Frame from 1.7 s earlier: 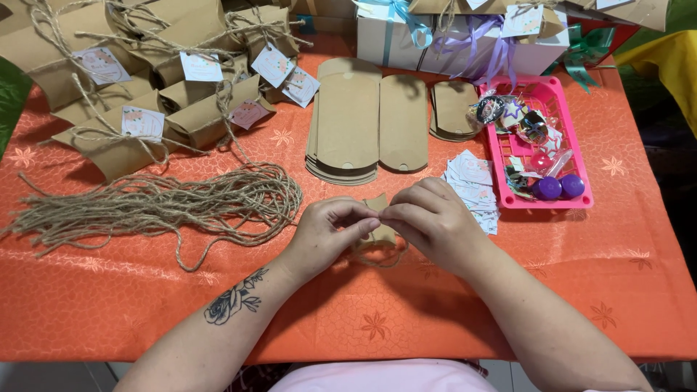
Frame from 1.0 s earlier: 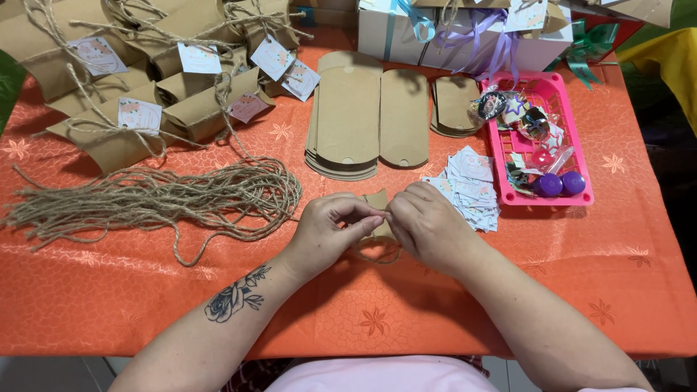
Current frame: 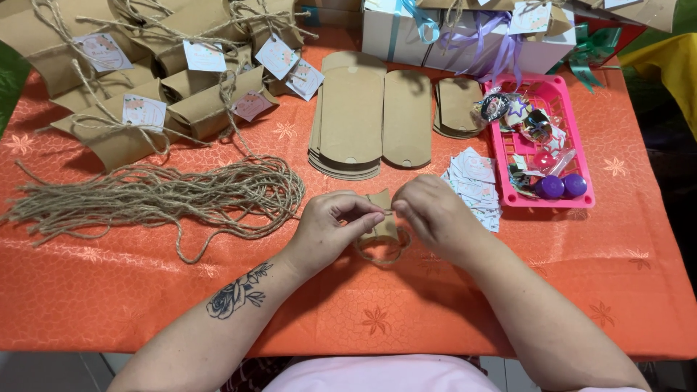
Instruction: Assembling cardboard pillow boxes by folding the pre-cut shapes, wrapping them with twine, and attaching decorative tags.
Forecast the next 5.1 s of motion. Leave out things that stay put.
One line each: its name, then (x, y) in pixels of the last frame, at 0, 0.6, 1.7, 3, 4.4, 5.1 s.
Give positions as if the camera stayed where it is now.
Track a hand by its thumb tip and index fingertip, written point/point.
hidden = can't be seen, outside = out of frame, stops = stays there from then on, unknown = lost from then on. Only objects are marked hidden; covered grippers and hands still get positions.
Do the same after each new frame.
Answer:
piece of jute twine: (381, 232) (383, 232) (382, 233) (385, 214) (383, 212) (374, 211)
white floral gift tag: hidden (434, 195) (399, 220) (393, 204) (415, 202) (412, 207)
left hand: (379, 216)/(381, 208) (376, 209)/(377, 200) (377, 216)/(381, 212) (376, 214)/(376, 208) (365, 205)/(366, 180) (336, 214)/(336, 208)
right hand: (395, 202)/(398, 212) (441, 199)/(439, 177) (394, 206)/(383, 204) (428, 177)/(425, 176) (509, 167)/(517, 162) (460, 161)/(468, 160)

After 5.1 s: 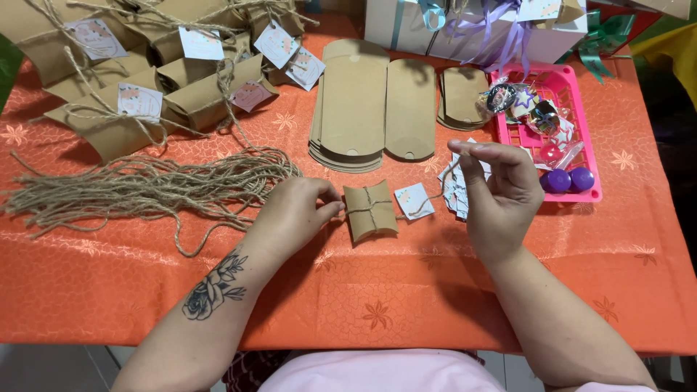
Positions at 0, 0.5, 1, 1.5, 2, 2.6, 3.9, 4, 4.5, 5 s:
left hand: (336, 207)/(337, 202) (355, 194)/(370, 157) (365, 200)/(369, 196) (360, 192)/(372, 185) (363, 201)/(370, 190) (304, 188)/(308, 193) (339, 201)/(347, 192) (334, 201)/(339, 195) (338, 206)/(341, 186) (354, 218)/(356, 190)
right hand: (465, 154)/(474, 154) (398, 184)/(394, 175) (385, 204)/(386, 191) (389, 192)/(380, 173) (377, 205)/(380, 204) (404, 202)/(413, 211) (420, 201)/(414, 198) (419, 202)/(413, 200) (416, 206)/(405, 197) (411, 217)/(407, 182)

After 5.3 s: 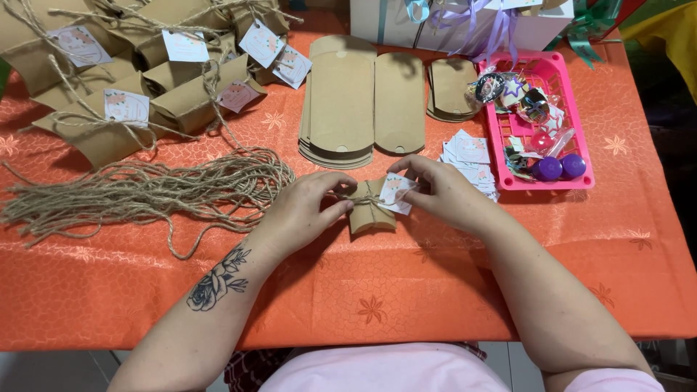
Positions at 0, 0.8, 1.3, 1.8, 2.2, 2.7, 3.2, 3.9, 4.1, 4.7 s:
white floral gift tag: (396, 193) (391, 196) (387, 187) (385, 188) (391, 188) (390, 195) (388, 197) (396, 184) (399, 179) (401, 176)
left hand: (351, 208)/(354, 185) (336, 199)/(339, 195) (347, 210)/(348, 200) (347, 207)/(346, 201) (359, 214)/(351, 198) (365, 217)/(357, 197) (364, 208)/(357, 190) (367, 211)/(358, 196) (368, 211)/(359, 196) (353, 196)/(362, 200)
right hand: (403, 193)/(393, 173) (413, 193)/(412, 196) (393, 212)/(394, 205) (386, 206)/(383, 200) (395, 199)/(391, 195) (394, 203)/(388, 189) (393, 201)/(384, 207) (376, 200)/(370, 203) (378, 197)/(376, 198) (372, 200)/(370, 198)

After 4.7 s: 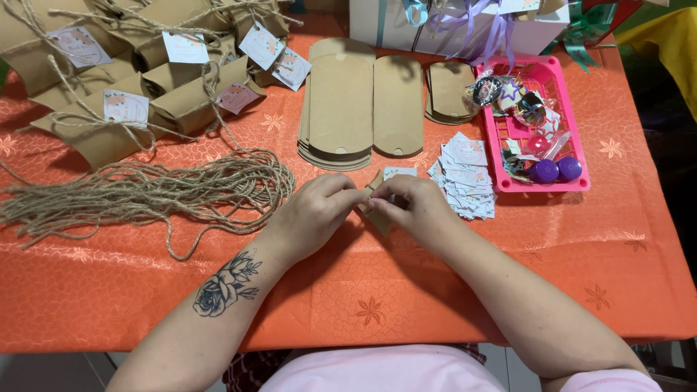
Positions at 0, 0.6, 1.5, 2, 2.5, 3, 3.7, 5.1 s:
piece of jute twine: (368, 197) (370, 195) (372, 189) (369, 192) (369, 200) (374, 206) (368, 203) (355, 206)
white floral gift tag: (400, 177) (399, 177) (387, 174) (381, 172) (382, 171) (380, 172) (388, 177) (380, 184)
left hand: (352, 198)/(361, 201) (365, 204)/(366, 195) (372, 208)/(374, 204) (369, 208)/(370, 203) (369, 203)/(372, 203) (368, 215)/(369, 205) (348, 194)/(353, 183) (347, 194)/(333, 181)
right hand: (372, 202)/(369, 200) (374, 195)/(375, 201) (379, 193)/(374, 182) (380, 197)/(377, 186) (378, 211)/(378, 204) (381, 211)/(391, 211) (390, 227)/(399, 225) (394, 176)/(389, 161)

